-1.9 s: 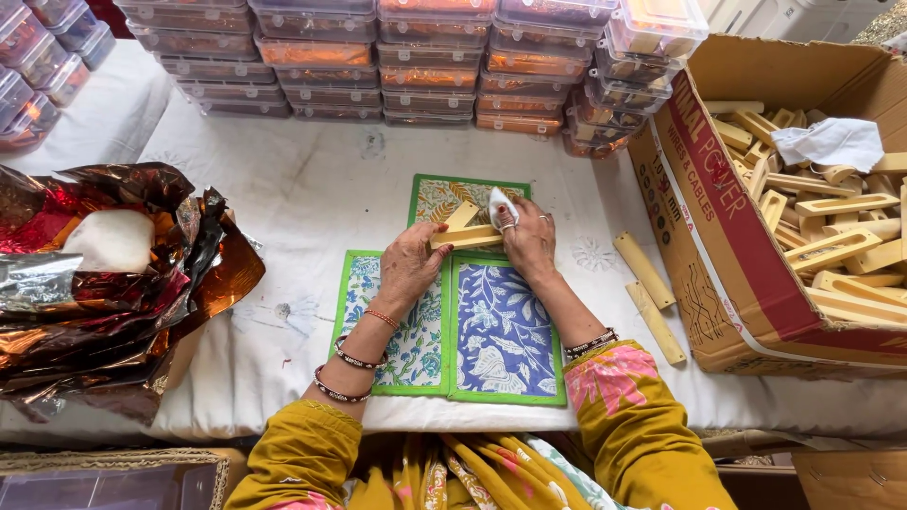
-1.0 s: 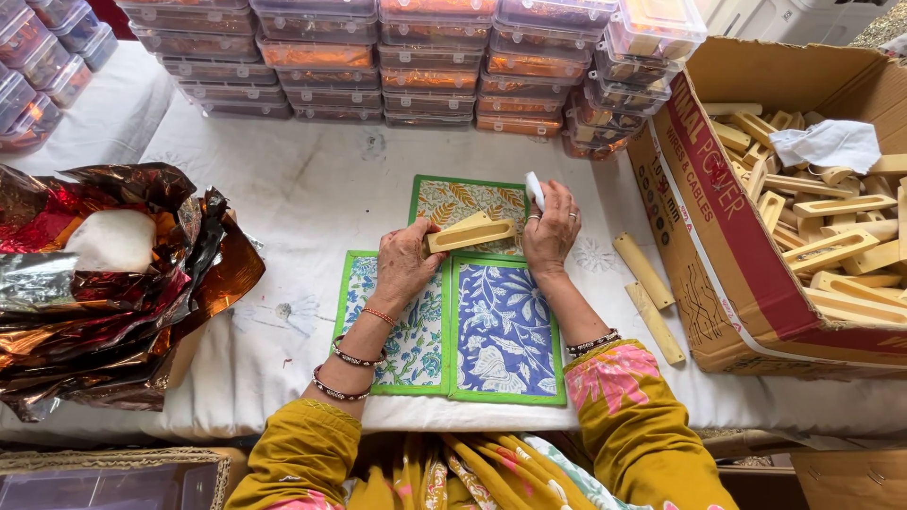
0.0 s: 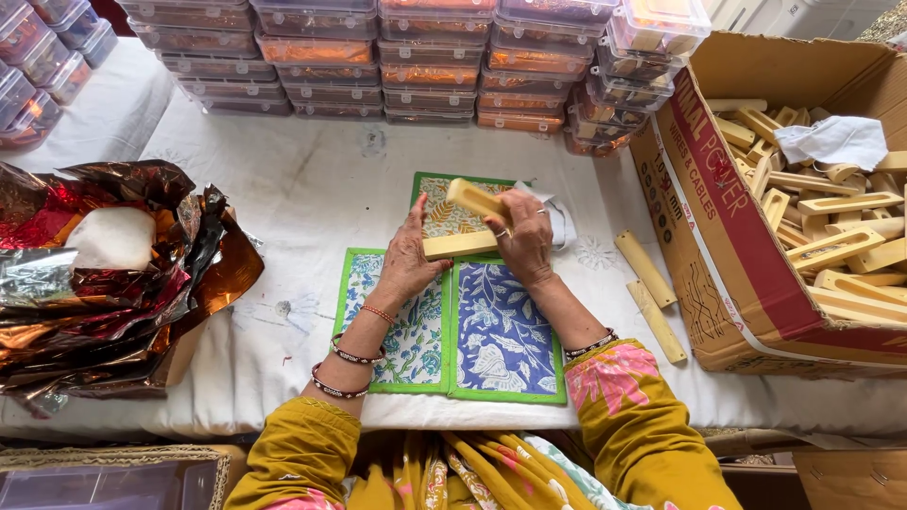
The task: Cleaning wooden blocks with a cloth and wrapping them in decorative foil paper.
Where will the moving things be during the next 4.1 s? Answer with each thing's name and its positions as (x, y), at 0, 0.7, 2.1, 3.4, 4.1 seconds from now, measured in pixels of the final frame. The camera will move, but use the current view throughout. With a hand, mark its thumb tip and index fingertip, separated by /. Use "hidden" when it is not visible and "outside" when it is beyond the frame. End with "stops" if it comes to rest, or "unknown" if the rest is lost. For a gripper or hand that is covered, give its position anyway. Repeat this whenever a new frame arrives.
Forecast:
slotted wooden block: (478, 200) (454, 224) (420, 201) (433, 202) (449, 223)
slotted wooden block: (461, 244) (454, 234) (471, 213) (495, 202) (451, 236)
left hand: (454, 266)/(423, 191) (435, 241)/(427, 214) (389, 206)/(382, 203) (397, 211)/(395, 200) (429, 235)/(417, 202)
right hand: (483, 218)/(500, 197) (485, 244)/(483, 194) (486, 224)/(494, 201) (509, 206)/(520, 188) (486, 240)/(469, 217)

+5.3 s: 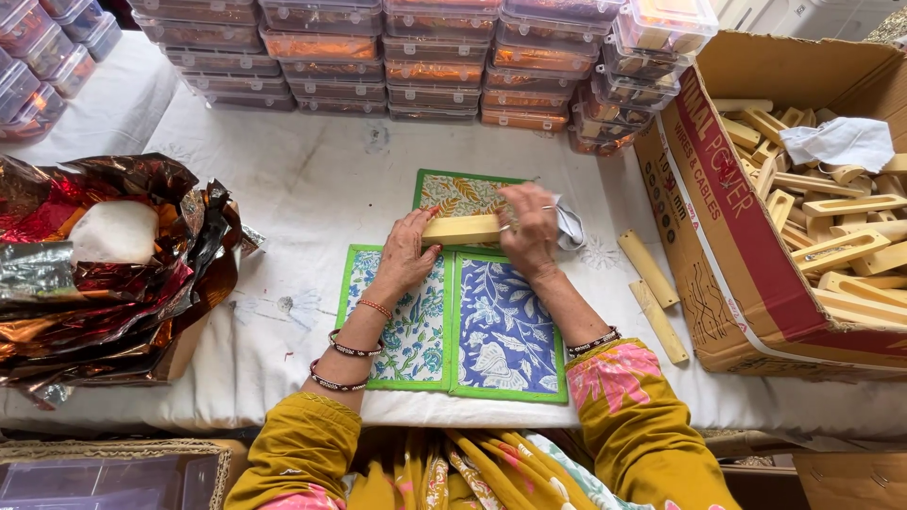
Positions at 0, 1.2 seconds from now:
white cleaning cloth: (568, 227) (473, 205)
left hand: (438, 249)/(429, 210) (454, 235)/(449, 229)
right hand: (498, 213)/(501, 189) (493, 233)/(478, 212)

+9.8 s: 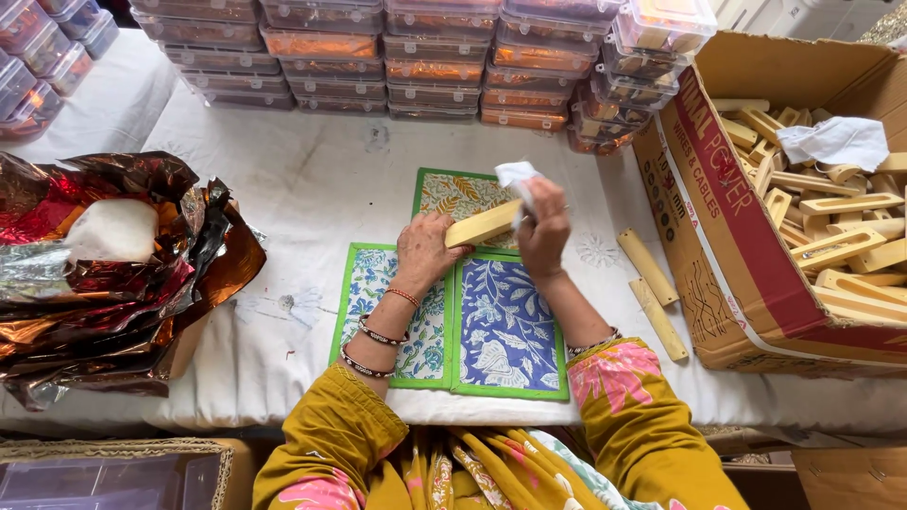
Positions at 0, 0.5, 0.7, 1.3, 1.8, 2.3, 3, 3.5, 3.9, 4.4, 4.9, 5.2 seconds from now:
white cleaning cloth: (517, 180) (505, 200) (525, 183) (521, 197) (469, 217) (519, 177) (532, 193) (527, 195) (453, 220) (520, 196) (520, 202) (525, 206)
slotted wooden block: (482, 222) (478, 227) (487, 223) (484, 224) (460, 236) (483, 224) (487, 222) (489, 216) (502, 214) (489, 221) (488, 199) (496, 207)
slotted wooden block: (485, 232) (481, 237) (490, 233) (487, 234) (464, 243) (486, 233) (489, 232) (492, 229) (508, 224) (491, 231) (491, 209) (498, 215)
left hand: (473, 252)/(453, 230) (473, 256)/(453, 234) (474, 255)/(454, 233) (472, 254)/(455, 233) (471, 251)/(452, 229) (473, 253)/(455, 231) (472, 251)/(456, 226) (474, 245)/(455, 212) (469, 245)/(454, 214) (471, 244)/(452, 216) (478, 228)/(455, 210) (481, 237)/(464, 214)
right hand: (527, 207)/(524, 182) (520, 215)/(513, 199) (538, 211)/(532, 185) (535, 219)/(528, 196) (491, 234)/(470, 221) (527, 205)/(519, 187) (543, 210)/(537, 192) (539, 209)/(533, 194) (483, 237)/(466, 210) (534, 214)/(528, 194) (529, 192)/(522, 182) (535, 188)/(528, 177)

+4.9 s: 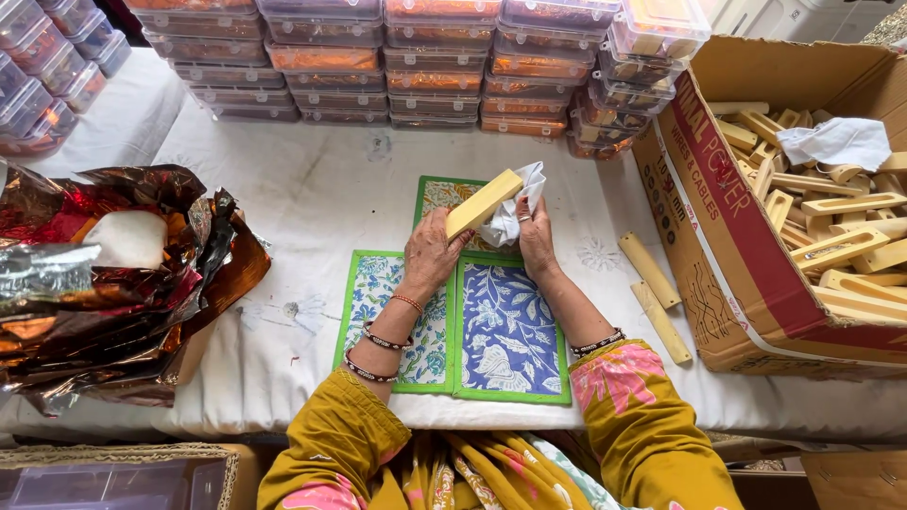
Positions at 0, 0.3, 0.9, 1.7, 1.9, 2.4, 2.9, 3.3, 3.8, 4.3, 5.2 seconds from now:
white cleaning cloth: (516, 205) (521, 209) (521, 216) (486, 213) (523, 196) (471, 227) (484, 226) (492, 220) (521, 198) (492, 210) (521, 205)
slotted wooden block: (483, 203) (491, 211) (482, 204) (469, 231) (482, 224) (444, 227) (458, 227) (463, 226) (478, 222) (467, 225) (481, 223)
slotted wooden block: (486, 213) (494, 219) (485, 217) (472, 241) (485, 234) (456, 237) (461, 238) (466, 237) (479, 232) (470, 235) (484, 234)
left hand: (474, 232)/(451, 215) (477, 241)/(460, 219) (466, 236)/(453, 211) (465, 251)/(453, 222) (467, 247)/(456, 223) (453, 231)/(447, 223) (450, 225)/(442, 214) (449, 243)/(455, 219) (452, 232)/(450, 219) (456, 243)/(447, 217) (465, 256)/(448, 196)
right hand: (524, 195)/(517, 185) (530, 192)/(524, 181) (533, 191)/(522, 185) (494, 229)/(484, 207) (529, 215)/(524, 195) (474, 248)/(470, 210) (481, 246)/(480, 214) (493, 235)/(490, 209) (522, 197)/(537, 179) (499, 225)/(497, 203) (526, 213)/(524, 194)

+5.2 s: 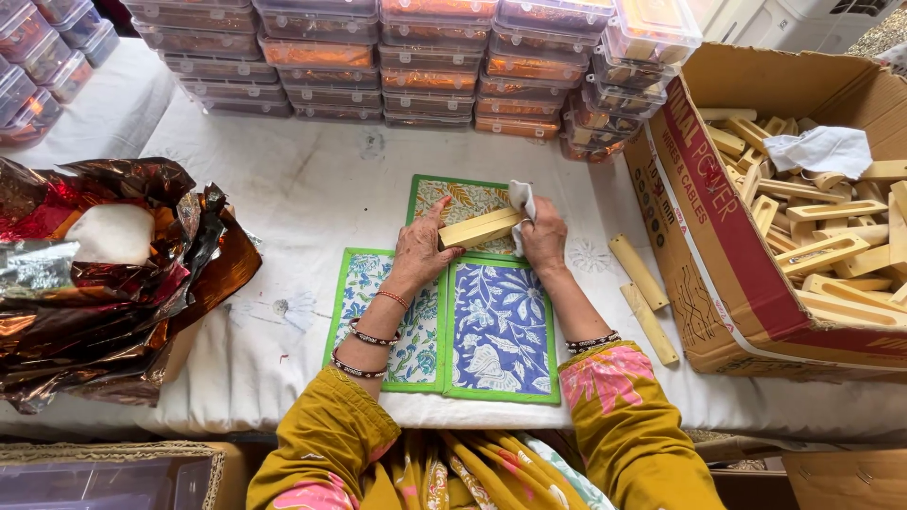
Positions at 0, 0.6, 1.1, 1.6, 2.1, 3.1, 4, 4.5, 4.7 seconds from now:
white cleaning cloth: (520, 205) (484, 216) (458, 220) (537, 196) (552, 223) stops
slotted wooden block: (479, 222) (461, 230) (485, 221) (482, 222) (464, 224) (471, 222) (468, 225) (473, 226) (460, 223)
slotted wooden block: (482, 234) (464, 240) (488, 231) (484, 231) (466, 234) (471, 232) (467, 235) (472, 235) (460, 235)
left hand: (462, 256)/(447, 195) (461, 256)/(442, 191) (463, 255)/(448, 225) (454, 245)/(446, 217) (451, 245)/(443, 216) (454, 217)/(445, 192) (453, 240)/(448, 210) (461, 239)/(456, 219) (438, 224)/(433, 206)
right hand: (524, 213)/(522, 195) (497, 235)/(485, 209) (486, 227)/(473, 201) (545, 218)/(542, 190) (481, 231)/(486, 199) (495, 213)/(496, 188) (474, 241)/(477, 211) stops

